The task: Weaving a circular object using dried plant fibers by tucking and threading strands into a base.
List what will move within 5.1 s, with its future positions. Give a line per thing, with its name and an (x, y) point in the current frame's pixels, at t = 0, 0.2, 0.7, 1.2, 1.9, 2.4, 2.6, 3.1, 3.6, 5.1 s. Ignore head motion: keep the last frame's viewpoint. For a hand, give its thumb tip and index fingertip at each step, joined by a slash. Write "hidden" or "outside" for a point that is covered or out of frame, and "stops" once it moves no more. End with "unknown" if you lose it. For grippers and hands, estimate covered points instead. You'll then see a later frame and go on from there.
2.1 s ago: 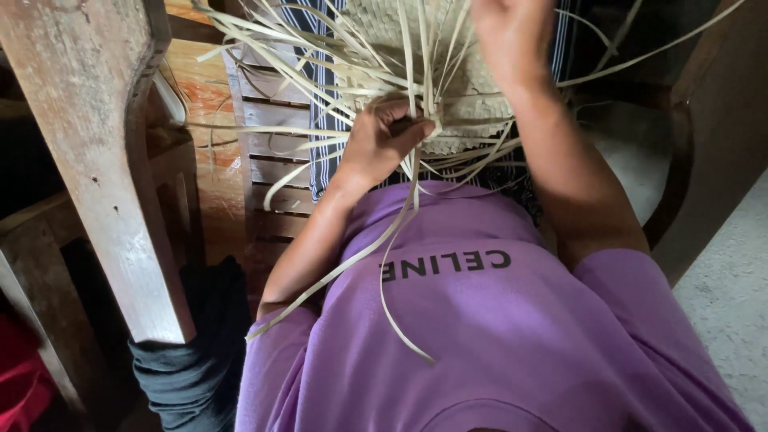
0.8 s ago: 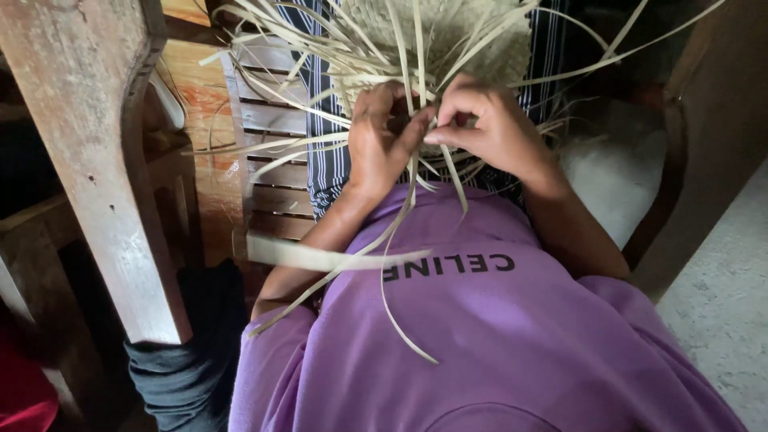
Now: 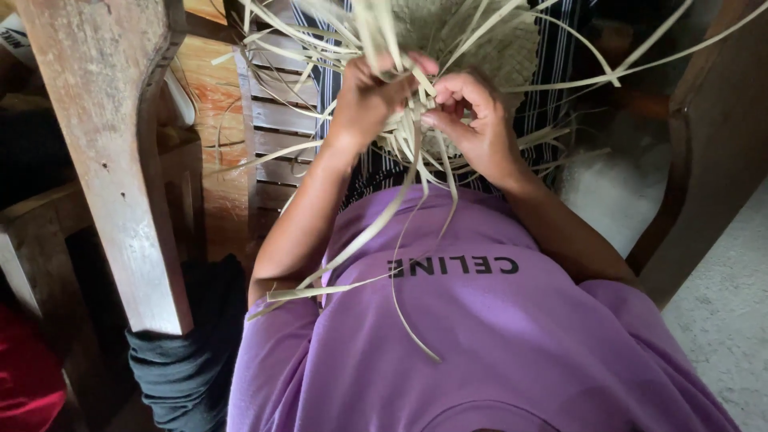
left hand: (423, 78)/(432, 68) (418, 46)/(422, 50) (105, 68)/(22, 85) (338, 179)/(374, 196) (409, 94)/(405, 100) (423, 135)/(415, 140) (421, 133)/(414, 137) (429, 95)/(439, 99) (415, 99)/(411, 116) (414, 98)/(416, 107)
right hand: (426, 109)/(437, 101) (421, 119)/(417, 100) (425, 113)/(416, 78) (432, 114)/(417, 98) (495, 116)/(485, 113) (684, 106)/(671, 77) (447, 137)/(448, 118) (458, 102)/(453, 67) (450, 97)/(449, 72) (415, 82)/(428, 81)

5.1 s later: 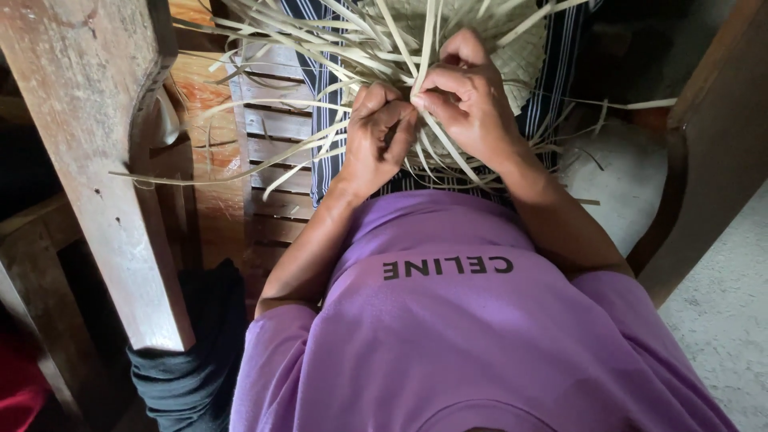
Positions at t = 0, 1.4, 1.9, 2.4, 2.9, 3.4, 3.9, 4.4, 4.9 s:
round woven straw piece with loose strands: (442, 77) (453, 60) (451, 63) (452, 69) (451, 63) (455, 63) (457, 58) (452, 58) (448, 58)
left hand: (409, 114)/(410, 121) (404, 106)/(408, 112) (418, 118)/(417, 115) (423, 120)/(412, 130) (415, 118)/(416, 122) (416, 105)/(411, 119) (415, 103)/(402, 125) (410, 100)/(396, 117) (413, 107)/(396, 128)
right hand: (409, 96)/(423, 96) (428, 111)/(416, 116) (426, 99)/(420, 109) (423, 29)/(419, 29) (411, 94)/(418, 90) (406, 96)/(426, 92) (422, 115)/(424, 111) (427, 119)/(424, 114) (412, 91)/(419, 83)

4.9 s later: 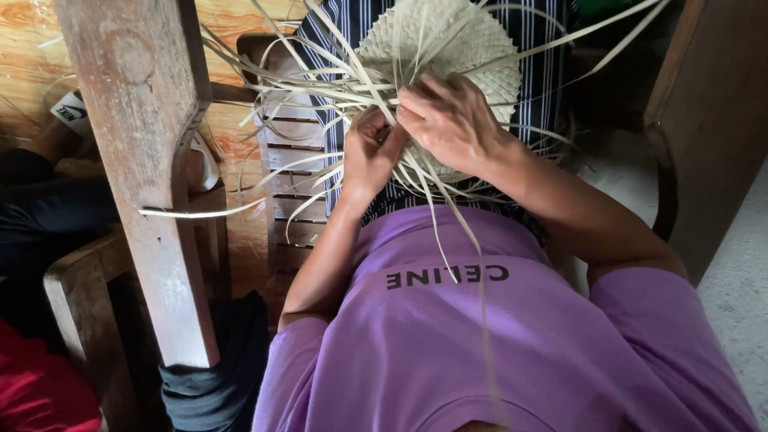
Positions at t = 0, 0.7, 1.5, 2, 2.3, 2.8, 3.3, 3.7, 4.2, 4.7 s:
round woven straw piece with loose strands: (432, 84) (430, 86) (434, 91) (439, 93) (434, 98) (434, 103) (423, 101) (424, 106) stops
left hand: (405, 127)/(392, 145) (400, 126)/(401, 140) (415, 133)/(411, 141) (397, 120)/(402, 134) (400, 118)/(411, 125) (413, 127)/(395, 148) (404, 106)/(413, 120) (405, 118)/(416, 131) (404, 118)/(405, 130) (403, 122)/(400, 144)
right hand: (406, 116)/(410, 108) (381, 39)/(377, 44) (391, 107)/(401, 109) (397, 98)/(403, 111) (399, 103)/(406, 111) (396, 100)/(414, 106) (415, 140)/(418, 76) (382, 104)/(389, 104) (396, 103)/(397, 103) (414, 147)/(414, 150)

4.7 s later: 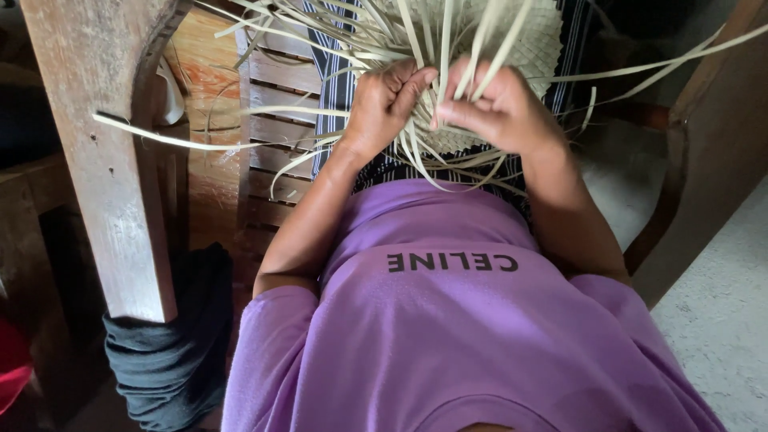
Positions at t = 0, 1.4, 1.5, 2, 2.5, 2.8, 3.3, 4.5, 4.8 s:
left hand: (429, 74)/(419, 101) (440, 118)/(420, 118) (439, 117)/(422, 121) (434, 102)/(444, 88) outside (430, 105)/(430, 79) (318, 137)/(305, 144) (390, 123)/(388, 143) (439, 119)/(437, 107)
right hand: (440, 106)/(438, 109) (439, 101)/(438, 90) (439, 101)/(436, 90) (433, 106)/(428, 102) (434, 113)/(435, 104) (430, 114)/(425, 101) (422, 127)/(419, 100) (409, 139)/(419, 90) (437, 128)/(444, 64)

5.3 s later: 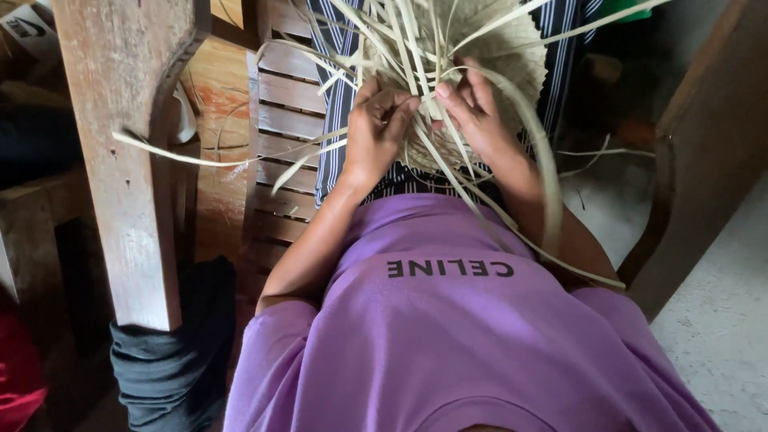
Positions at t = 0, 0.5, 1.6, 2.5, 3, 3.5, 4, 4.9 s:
left hand: (417, 103)/(417, 109) (412, 107)/(417, 109) (407, 117)/(414, 111) (409, 109)/(414, 112) (411, 123)/(417, 113) (410, 112)/(417, 102) (413, 105)/(413, 120) (430, 116)/(428, 121)
right hand: (442, 90)/(443, 68) (439, 97)/(435, 95) (409, 118)/(419, 113) (413, 108)/(422, 103) (418, 79)/(413, 81) (426, 93)/(421, 87) (427, 107)/(427, 111) (442, 116)/(434, 112)

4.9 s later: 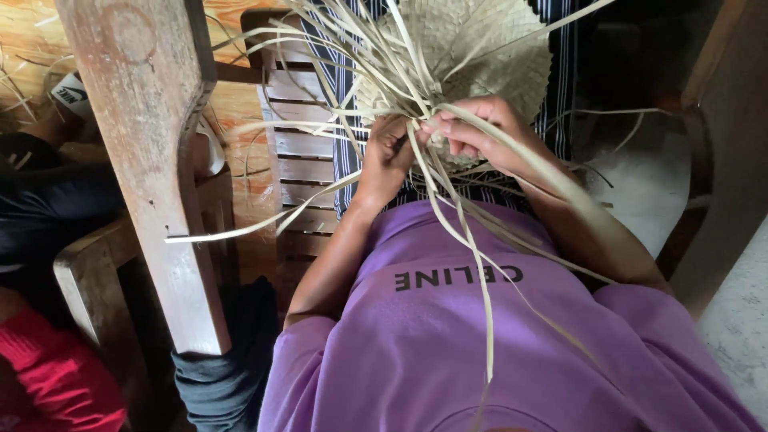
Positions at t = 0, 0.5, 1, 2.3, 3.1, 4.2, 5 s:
left hand: (430, 130)/(430, 135) (441, 139)/(443, 127) (422, 138)/(434, 129) (447, 138)/(450, 137) (444, 130)/(445, 133) (431, 121)/(424, 134) (414, 117)/(410, 129)
right hand: (442, 128)/(434, 123) (427, 78)/(406, 59) (434, 125)/(428, 107) (415, 104)/(431, 107) (449, 88)/(446, 91) (434, 70)/(434, 76) (428, 97)/(423, 88)

